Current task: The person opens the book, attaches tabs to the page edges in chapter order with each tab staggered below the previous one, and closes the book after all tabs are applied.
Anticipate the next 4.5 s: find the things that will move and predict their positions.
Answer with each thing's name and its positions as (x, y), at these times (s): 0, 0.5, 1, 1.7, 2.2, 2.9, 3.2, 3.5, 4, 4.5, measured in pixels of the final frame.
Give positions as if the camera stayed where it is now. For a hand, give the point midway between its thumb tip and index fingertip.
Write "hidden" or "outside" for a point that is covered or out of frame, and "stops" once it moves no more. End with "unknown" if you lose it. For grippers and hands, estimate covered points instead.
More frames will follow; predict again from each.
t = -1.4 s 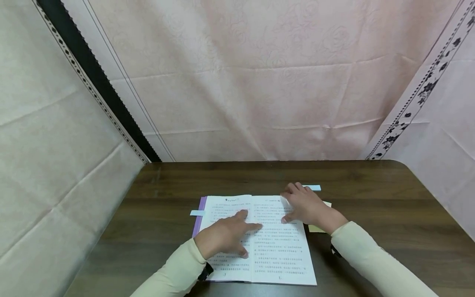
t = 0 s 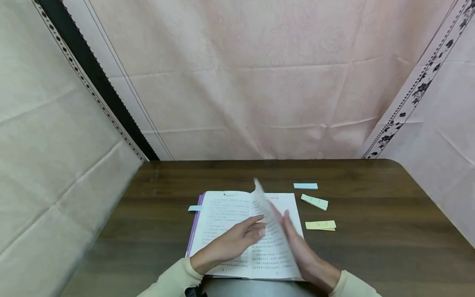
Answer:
left hand: (263, 224) (226, 214) (200, 228) (206, 236) (241, 233) (245, 232) unknown
right hand: (274, 206) (239, 236) (236, 245) (245, 244) (247, 245) (251, 243) (273, 220) (296, 201) (305, 200) (307, 204)

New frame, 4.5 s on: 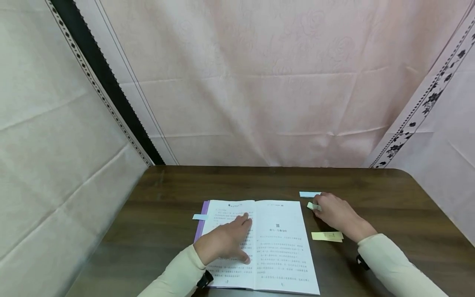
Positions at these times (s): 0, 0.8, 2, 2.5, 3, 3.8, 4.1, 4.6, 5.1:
pad of green sticky tabs: (317, 207) (290, 223) (281, 242) (278, 241) (276, 242) (278, 242) (285, 246) stops
left hand: (250, 240) (250, 240) (264, 248) (264, 248) (264, 243) stops
right hand: (313, 212) (287, 224) (275, 244) (275, 243) (274, 243) (279, 241) (298, 229) (306, 230) (306, 231)

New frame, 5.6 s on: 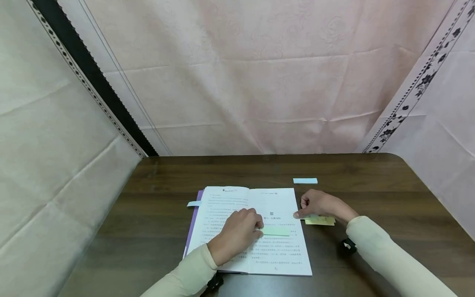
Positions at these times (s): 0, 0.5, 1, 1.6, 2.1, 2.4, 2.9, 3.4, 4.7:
pad of green sticky tabs: (275, 231) (275, 230) (271, 229) (273, 228) (290, 212) (303, 200) (311, 198) hidden hidden
left hand: (261, 232) (260, 233) (255, 237) (252, 238) (253, 238) (253, 237) (253, 238) (250, 237) (257, 243)
right hand: (299, 216) (291, 214) (269, 231) (270, 231) (286, 213) (297, 202) (305, 200) (295, 194) (279, 199)

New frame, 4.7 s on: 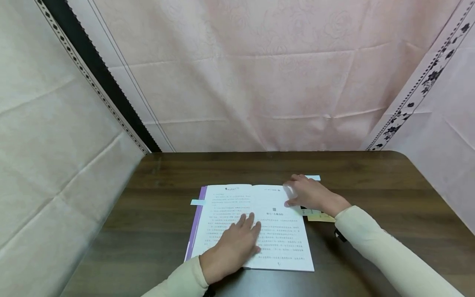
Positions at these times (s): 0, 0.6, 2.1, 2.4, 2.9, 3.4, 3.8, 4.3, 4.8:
single green sticky tab: (308, 212) (308, 212) (225, 178) (197, 198) (197, 211) stops
left hand: (259, 239) (264, 264) (233, 218) (208, 234) (199, 245) (233, 228) (250, 225) (254, 230) (255, 232)
right hand: (282, 196) (285, 193) (250, 218) (240, 230) (245, 232) (247, 239) (253, 240) (279, 207) (285, 197)

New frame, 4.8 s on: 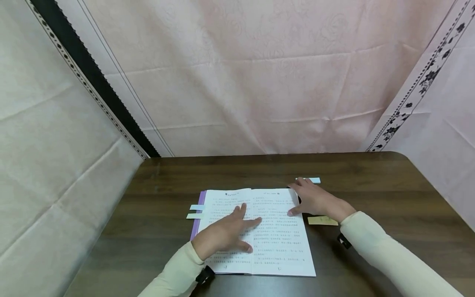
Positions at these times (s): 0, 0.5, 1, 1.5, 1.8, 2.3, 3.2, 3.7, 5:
left hand: (256, 236) (256, 236) (256, 235) (256, 241) (262, 245) (245, 212) (207, 230) (222, 222) (245, 233)
right hand: (285, 200) (285, 200) (284, 203) (288, 184) (290, 192) (258, 220) (249, 245) (253, 243) (280, 200)

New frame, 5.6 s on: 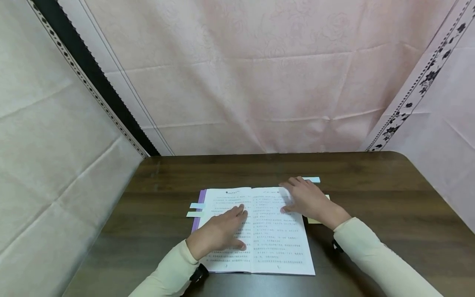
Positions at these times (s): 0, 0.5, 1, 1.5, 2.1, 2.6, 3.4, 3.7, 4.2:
left hand: (245, 231) (252, 237) (245, 205) (211, 212) (203, 215) (237, 227) (245, 229) stops
right hand: (278, 196) (291, 185) (257, 217) (238, 239) (248, 238) (250, 237) (263, 223) (278, 204) (279, 202)

